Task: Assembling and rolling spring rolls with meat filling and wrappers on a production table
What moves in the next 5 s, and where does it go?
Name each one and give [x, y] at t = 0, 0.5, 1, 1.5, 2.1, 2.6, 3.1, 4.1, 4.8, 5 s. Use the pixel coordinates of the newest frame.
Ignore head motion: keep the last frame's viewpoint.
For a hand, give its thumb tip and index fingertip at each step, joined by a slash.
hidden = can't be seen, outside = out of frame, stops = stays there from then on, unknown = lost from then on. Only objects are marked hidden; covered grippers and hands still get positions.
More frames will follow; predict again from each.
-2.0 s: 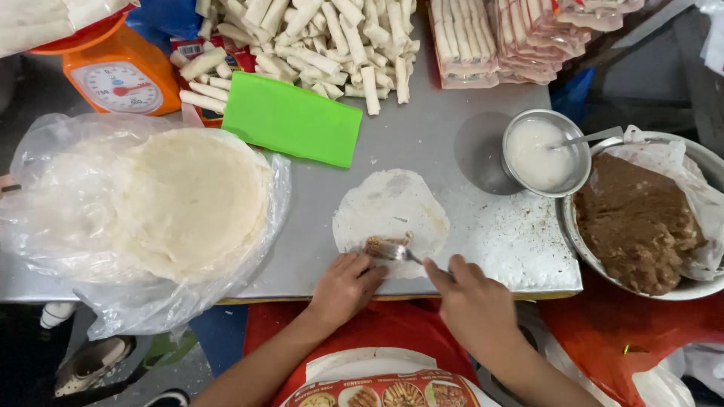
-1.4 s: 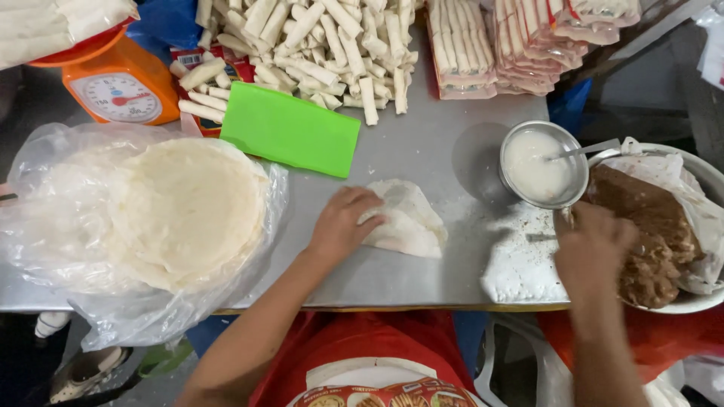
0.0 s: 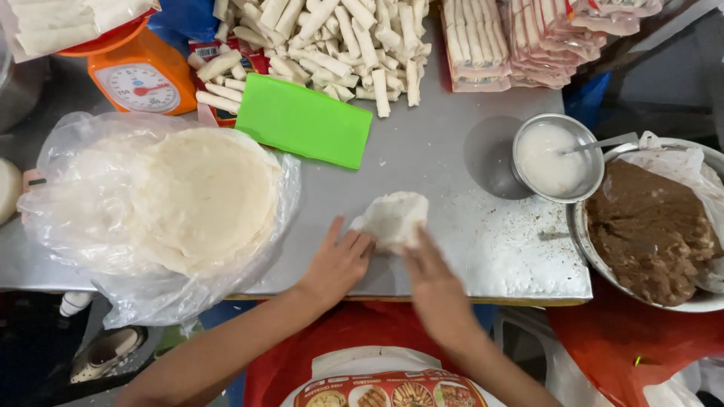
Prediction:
spring roll wrapper with filling: [393, 222] [398, 223] [401, 219] [402, 211] [405, 205] [402, 190] [403, 191] [421, 159] [437, 132] [437, 132]
plastic pack of spring rolls: [74, 23] [74, 23] [74, 23] [74, 23] [74, 23] [74, 23] [81, 15] [96, 121] [388, 214] [388, 214]
left hand: [360, 249]/[369, 242] [383, 262]/[395, 240] [393, 234]/[400, 230] [395, 222]/[398, 219] [398, 208]/[398, 203] [372, 194]/[369, 165] outside/[11, 48] outside/[14, 81] [404, 303]/[410, 297] [384, 277]/[377, 244]
right hand: [440, 290]/[396, 245] [408, 260]/[399, 242] [407, 233]/[397, 230] [411, 221]/[408, 218] [413, 211]/[411, 201] [410, 205]/[416, 174] [427, 247]/[447, 217] [435, 176]/[439, 166] [438, 233]/[439, 217] [406, 294]/[399, 291]

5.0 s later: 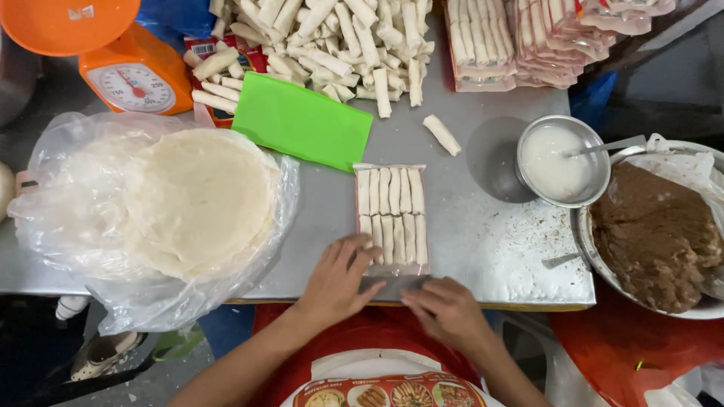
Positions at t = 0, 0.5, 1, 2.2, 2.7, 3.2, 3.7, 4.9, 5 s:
spring roll wrapper with filling: [442, 135] [442, 135] [442, 135] [437, 284] [410, 263] hidden hidden hidden hidden
plastic pack of spring rolls: [391, 218] [393, 215] [392, 212] [392, 212] [392, 213] [390, 212] [386, 226] [336, 266] [336, 266]
left hand: [387, 283]/[380, 249] [407, 260]/[396, 220] [395, 259]/[398, 212] [393, 246]/[393, 209] [394, 243]/[394, 210] [401, 253]/[413, 221] [371, 295]/[378, 261] [304, 303]/[306, 283] [306, 305]/[307, 284]
right hand: [409, 300]/[402, 297] [419, 266]/[413, 257] [415, 259]/[410, 258] [439, 311]/[444, 296] [407, 279]/[412, 285] [413, 255]/[425, 231] [379, 295]/[379, 253] [317, 328]/[312, 299] [319, 329]/[313, 300]

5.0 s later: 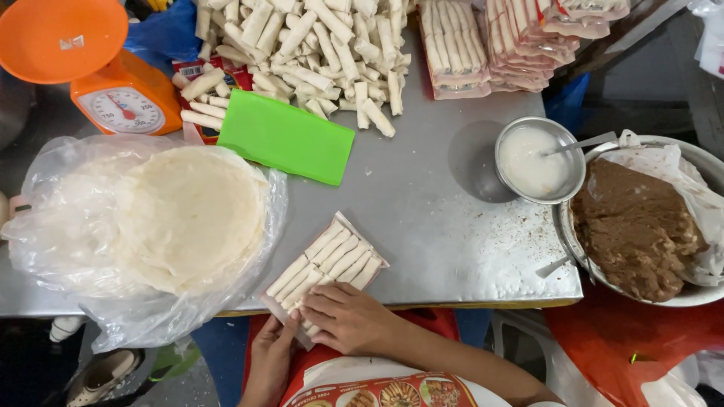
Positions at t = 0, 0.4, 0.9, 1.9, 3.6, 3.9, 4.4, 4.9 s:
plastic pack of spring rolls: [325, 275] [320, 281] [158, 218] [62, 38] [292, 79] outside [457, 36] [457, 36]
green plastic sheet: [286, 137] [286, 137] [286, 137] [286, 137] [286, 137] [286, 137] [286, 137] [366, 198]
left hand: [296, 315]/[297, 294] [285, 317]/[294, 310] [148, 279]/[70, 205] outside/[13, 60] outside/[271, 16] outside [361, 166]/[382, 149] [370, 242]/[377, 239]
right hand: [309, 337]/[302, 309] [322, 330]/[313, 305] [434, 255]/[439, 240] [438, 253]/[445, 237] [437, 252]/[441, 236] [441, 250]/[446, 236] [441, 256]/[444, 243] [438, 255]/[442, 241]

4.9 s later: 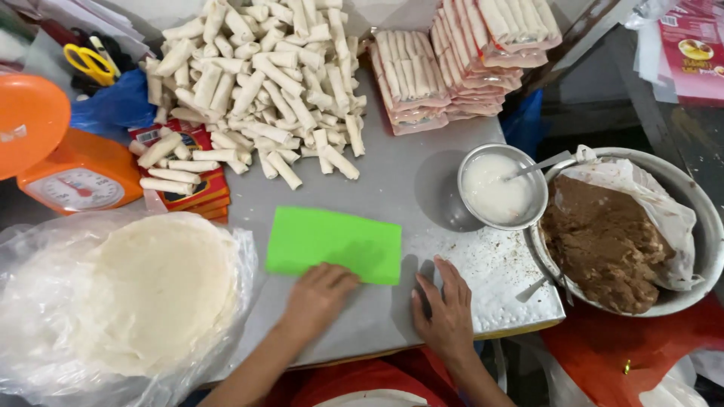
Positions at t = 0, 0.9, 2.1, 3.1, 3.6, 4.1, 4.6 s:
green plastic sheet: [334, 245] [335, 274] stops
spring roll: hidden hidden [291, 348] [284, 347] [255, 340] stops
spring roll: hidden hidden [296, 265] [280, 337] [246, 333] stops
spring roll: hidden hidden [308, 226] [295, 233] [305, 287] [277, 311] [211, 326]
spring roll: hidden hidden [286, 213] [286, 213] [286, 213] [288, 220] [293, 288]
left hand: [347, 284]/[353, 280] [306, 110]/[297, 70] [333, 338]/[334, 315] [338, 325]/[330, 296] [336, 318]/[330, 299] [340, 320]/[324, 284] [343, 315]/[328, 279]
right hand: [415, 290]/[418, 275] [413, 291]/[415, 270] [353, 254]/[352, 247] [321, 251]/[317, 239] [348, 279]/[340, 271] [315, 208]/[301, 197] [344, 266]/[327, 261]

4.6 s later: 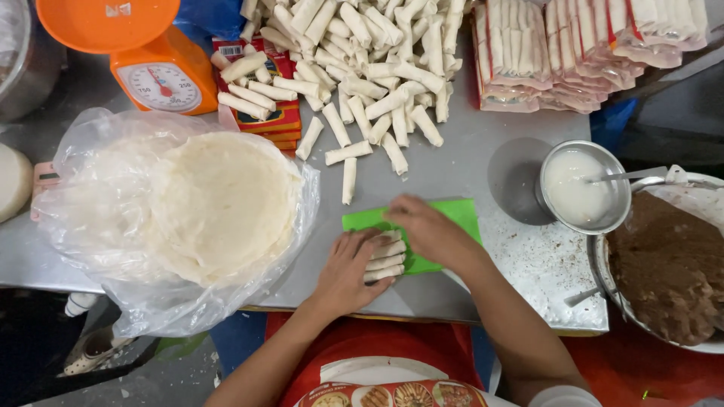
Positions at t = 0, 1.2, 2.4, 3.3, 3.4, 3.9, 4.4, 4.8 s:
spring roll: [427, 125] [427, 125] [427, 125] [427, 124] [429, 135] [423, 232] stops
spring roll: [386, 237] [370, 233] stops
spring roll: [350, 181] [378, 233] [356, 222] stops
spring roll: [395, 154] [365, 182] [356, 211] stops
spring roll: [348, 153] [348, 153] [374, 166] [417, 256] stops
spring roll: [309, 138] [309, 138] [324, 137] [420, 244] stops
spring roll: hidden [443, 104] [443, 104] [443, 104] [443, 104] [443, 104] [446, 149] [419, 224]
left hand: [395, 280]/[389, 241] [395, 281]/[382, 228] [319, 159]/[318, 142] [415, 265]/[415, 240] [414, 264]/[415, 239] [416, 267]/[419, 236] [400, 239]/[410, 231] [407, 245]/[411, 226]
right hand: [403, 232]/[388, 224] [376, 200]/[379, 189] [385, 171]/[393, 162] [430, 137]/[440, 127] [433, 146]/[438, 134] [454, 152]/[436, 135] [467, 150]/[463, 147] [428, 201]/[415, 197]

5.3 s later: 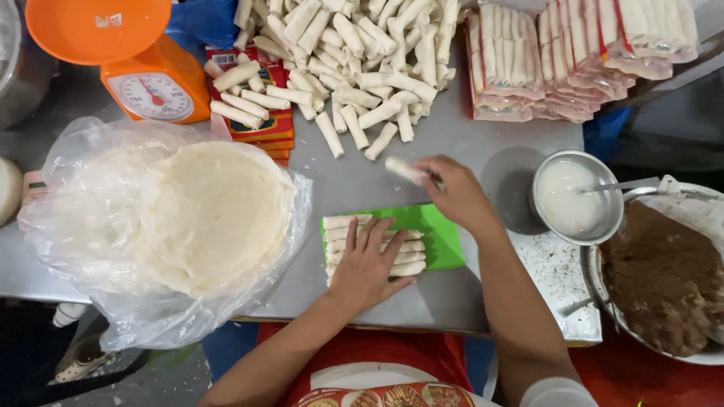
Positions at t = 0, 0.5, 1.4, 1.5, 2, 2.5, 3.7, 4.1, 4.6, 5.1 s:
green plastic sheet: [394, 241] [394, 241] [394, 241] [394, 241] [394, 241] [394, 241] [399, 242] [447, 271] [447, 261] [429, 266]
empty printed plastic bag: hidden hidden hidden hidden hidden [249, 113] [301, 233] [307, 212] [329, 213] [351, 201]
spring roll: [408, 246] [408, 246] [408, 246] [389, 250] [399, 249] [399, 249] hidden hidden hidden hidden
spring roll: [355, 282] [355, 282] [355, 282] [363, 282] [357, 283] [357, 283] [357, 283] [394, 283] [392, 260] hidden
spring roll: [357, 271] [357, 271] [357, 271] [365, 270] [356, 270] [356, 270] [356, 270] [398, 273] [397, 250] hidden
spring roll: [350, 263] [350, 263] [350, 263] [358, 260] [356, 259] [356, 259] [356, 259] [404, 265] [403, 244] hidden
spring roll: [349, 247] [349, 247] [349, 247] [354, 246] [356, 248] [356, 248] [356, 248] [409, 257] [407, 240] hidden
spring roll: [342, 233] [342, 233] [342, 233] [353, 235] [355, 238] [355, 238] [355, 238] [415, 249] [413, 237] hidden
spring roll: [346, 222] [346, 222] [346, 222] [351, 221] [356, 227] [356, 227] [356, 227] [421, 240] [419, 234] hidden
spring roll: [407, 269] [407, 269] [407, 269] [395, 274] [404, 272] [404, 272] [396, 272] [438, 300] [432, 287] hidden
spring roll: [408, 258] [408, 258] [408, 258] [391, 262] [403, 261] [403, 261] [394, 261] [440, 291] hidden hidden
spring roll: [408, 235] [402, 241] [402, 241] [385, 241] [398, 239] [398, 239] hidden hidden hidden hidden
spring roll: [406, 171] [403, 225] [392, 228] [385, 229] [396, 227] [396, 227] hidden hidden hidden hidden
spring roll: [381, 141] [384, 149] [390, 217] [384, 217] [393, 215] [393, 215] hidden hidden hidden hidden
left hand: [415, 279]/[404, 231] [417, 279]/[404, 228] [351, 255]/[328, 207] [349, 255]/[325, 212] [268, 139]/[271, 136] [252, 105]/[252, 106] [335, 222]/[316, 191] [357, 212]/[360, 198] [371, 217]/[376, 211] [396, 247]/[405, 239]
right hand: [420, 180]/[413, 167] [405, 157]/[385, 152] [406, 222]/[396, 194] [398, 228]/[394, 196] [443, 250]/[452, 214] [438, 252]/[442, 224] [396, 305]/[379, 220] [432, 312]/[438, 243] [422, 283]/[439, 243] [404, 297]/[429, 241]

